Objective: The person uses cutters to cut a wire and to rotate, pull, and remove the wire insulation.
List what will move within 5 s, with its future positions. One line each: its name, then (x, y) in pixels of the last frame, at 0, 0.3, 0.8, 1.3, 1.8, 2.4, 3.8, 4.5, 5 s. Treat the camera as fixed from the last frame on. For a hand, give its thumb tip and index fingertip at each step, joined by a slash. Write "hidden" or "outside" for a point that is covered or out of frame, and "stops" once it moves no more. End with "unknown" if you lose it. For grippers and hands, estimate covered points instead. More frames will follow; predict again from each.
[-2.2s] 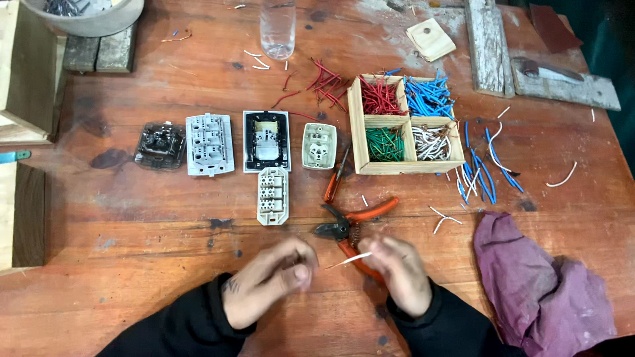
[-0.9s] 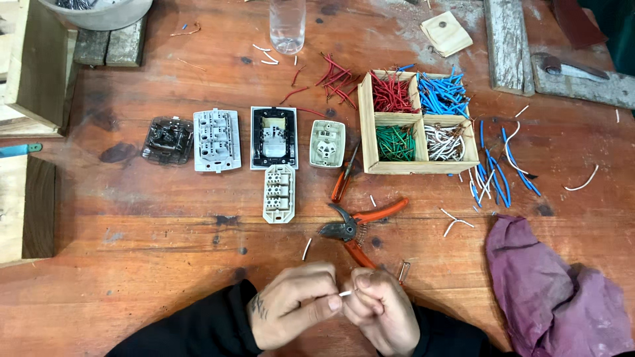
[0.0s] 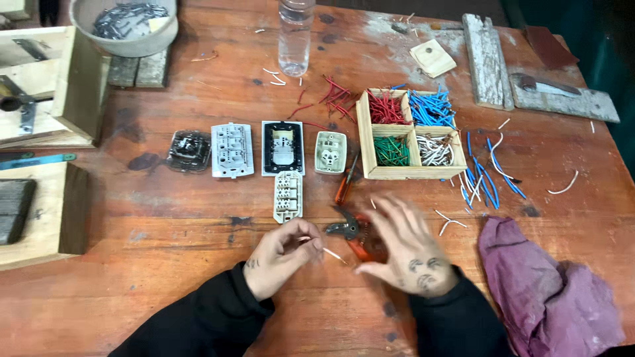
orange-handled cutters: (357, 231) (358, 232) (381, 240) (354, 265) (349, 269) (350, 276) (349, 277) (354, 274) (356, 268)
short white wire with stripped ends: (330, 252) (329, 242) (306, 209) (331, 236) (325, 242) (323, 249) (328, 247) (333, 245) (342, 242)
left hand: (319, 242)/(316, 246) (316, 239)/(313, 245) (287, 219)/(292, 216) (323, 252)/(320, 259) (322, 266)/(318, 279) (319, 278)/(311, 284) (321, 272)/(313, 279) (323, 277)/(309, 285) (323, 256)/(325, 269)
right hand: (353, 274)/(366, 208) (359, 272)/(363, 212) (379, 255)/(367, 218) (345, 270)/(336, 241) (339, 286)/(326, 266) (344, 294)/(331, 260) (345, 297)/(329, 264) (352, 294)/(338, 262) (348, 285)/(344, 254)

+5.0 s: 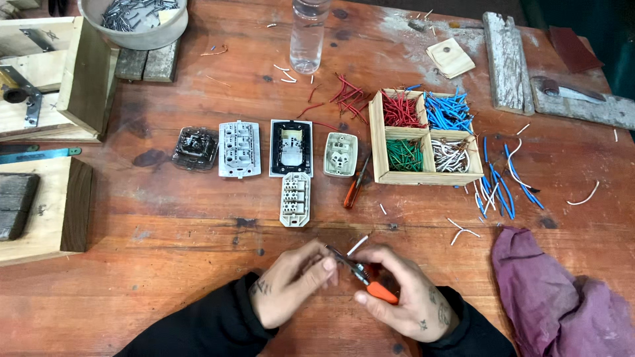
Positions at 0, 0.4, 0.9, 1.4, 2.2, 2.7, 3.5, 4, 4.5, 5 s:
orange-handled cutters: (365, 277) (362, 277) (369, 275) (376, 255) (385, 260) (380, 263) (361, 279) (368, 277) (361, 279) (385, 266)
short white wire with stripped ends: (352, 250) (337, 239) (350, 249) (337, 255) (361, 256) (355, 265) (342, 250) stops
left hand: (332, 263)/(333, 276) (332, 265)/(332, 271) (335, 276)/(332, 285) (320, 289)/(322, 286) (332, 255)/(346, 268) (344, 278)/(348, 293) (333, 263)/(327, 271) (335, 267)/(329, 273) (332, 263)/(318, 276) (330, 258)/(330, 272)
right hand: (357, 295)/(353, 262) (352, 294)/(349, 255) (359, 290)/(355, 251) (353, 269)/(350, 246) (362, 265)/(363, 246) (354, 275)/(354, 255) (345, 294)/(352, 245) (353, 282)/(361, 249) (346, 291)/(353, 252) (367, 278)/(368, 241)

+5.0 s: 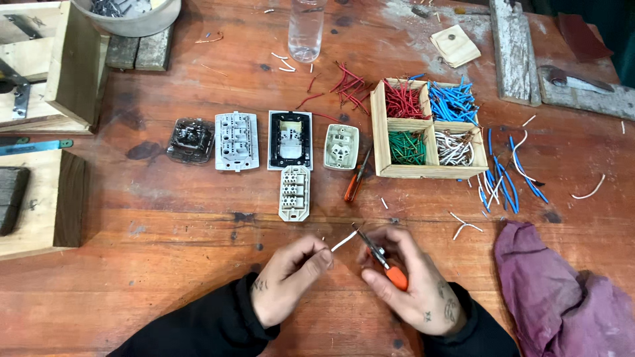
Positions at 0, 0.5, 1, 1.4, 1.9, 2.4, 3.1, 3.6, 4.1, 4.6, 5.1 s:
orange-handled cutters: (385, 263) (363, 278) (362, 279) (355, 279) (350, 280) (353, 280) (358, 276) (403, 249) (381, 232) (377, 218) (377, 218)
short white wire with stripped ends: (341, 243) (342, 245) (345, 245) (339, 246) (336, 247) (336, 247) (337, 246) (345, 257) (354, 247) (343, 256) (344, 262)
left hand: (329, 254)/(328, 269) (330, 257)/(322, 273) (334, 263)/(323, 279) (323, 259)/(314, 275) (316, 261)/(305, 280) (315, 265)/(305, 281) (317, 265)/(306, 282) (320, 280)/(309, 296) (330, 259)/(326, 264) (319, 248)/(328, 246) (342, 270)/(348, 243)
right hand: (366, 275)/(368, 237) (346, 295)/(353, 246) (347, 291)/(355, 250) (339, 295)/(349, 250) (335, 302)/(345, 250) (337, 302)/(350, 248) (344, 299)/(355, 243) (375, 256)/(389, 228) (365, 244)/(369, 206) (353, 276)/(342, 270) (350, 271)/(338, 259)

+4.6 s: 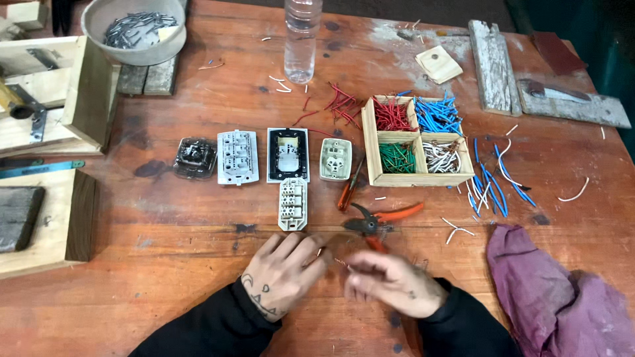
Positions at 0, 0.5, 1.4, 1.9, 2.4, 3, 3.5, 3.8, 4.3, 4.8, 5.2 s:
short white wire with stripped ends: (342, 263) (343, 267) (344, 269) (356, 266) (359, 262) (342, 258) (347, 269) (351, 276) (352, 273) (347, 265) (349, 281)
left hand: (319, 254)/(327, 252) (342, 275)/(346, 249) (337, 272)/(336, 250) (245, 219)/(248, 189) unknown
right hand: (352, 281)/(342, 277) (348, 276)/(337, 265) (354, 270)/(344, 268) (373, 254)/(353, 259) (371, 255)/(353, 256) (350, 252)/(350, 263) (354, 264)/(355, 272) (360, 269)/(363, 281) (368, 262)/(368, 275) (365, 261)/(365, 270) (386, 258)/(381, 266)

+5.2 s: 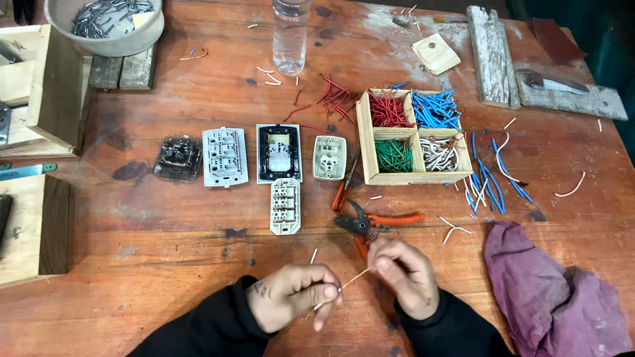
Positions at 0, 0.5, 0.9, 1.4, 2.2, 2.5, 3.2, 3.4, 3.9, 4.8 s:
short white wire with stripped ends: (343, 287) (333, 261) (335, 267) (343, 269) (343, 269) (341, 272) (339, 274) (340, 275) (322, 268) (319, 269)
left hand: (338, 288)/(340, 302) (331, 269)/(325, 266) (334, 270)/(322, 272) (338, 279)/(336, 270) (343, 281)/(336, 273) (339, 280)/(334, 278) (339, 281)/(334, 261) (338, 278)/(340, 267) (321, 262)/(333, 250) (335, 280)/(314, 281)
right hand: (381, 263)/(376, 270) (350, 276)/(342, 253) (346, 266)/(341, 262) (362, 261)/(359, 260) (359, 264)/(356, 261) (357, 265)/(353, 264) (362, 263)/(360, 263) (367, 260)/(364, 258) (387, 247)/(366, 244) (335, 295)/(343, 301)

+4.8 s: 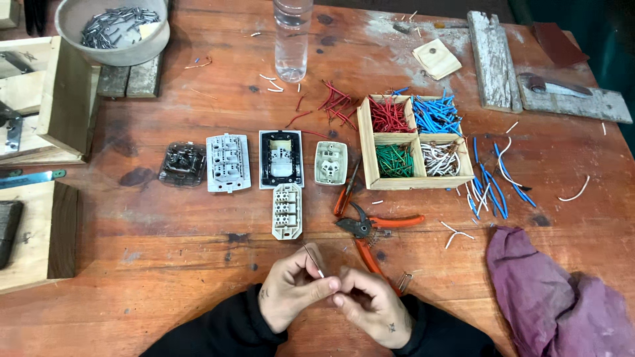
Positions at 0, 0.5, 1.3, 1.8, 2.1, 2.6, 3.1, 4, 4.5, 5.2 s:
short white wire with stripped ends: (320, 273) (318, 273) (301, 267) (339, 284) (342, 282) (340, 282) (394, 255) hidden hidden hidden
curved white wire with black tip: (501, 165) (501, 165) (501, 165) (501, 165) (501, 165) (501, 165) (501, 165) (533, 148) (326, 261) (271, 223)
left hand: (336, 283)/(315, 284) (337, 285)/(338, 281) (323, 272)/(295, 271) (349, 297)/(327, 291) (343, 292)/(329, 293) (339, 292)/(327, 293) (336, 285)/(336, 276) (344, 291)/(338, 300) (328, 269)/(326, 229) (273, 222)/(288, 226)
right hand: (336, 299)/(344, 305) (339, 296)/(349, 302) (342, 288)/(335, 287) (347, 285)/(344, 283) (353, 276)/(347, 278) (349, 274)/(352, 277) (432, 256)/(432, 240) (533, 166)/(533, 163) (358, 244)/(349, 235) (348, 281)/(349, 232)

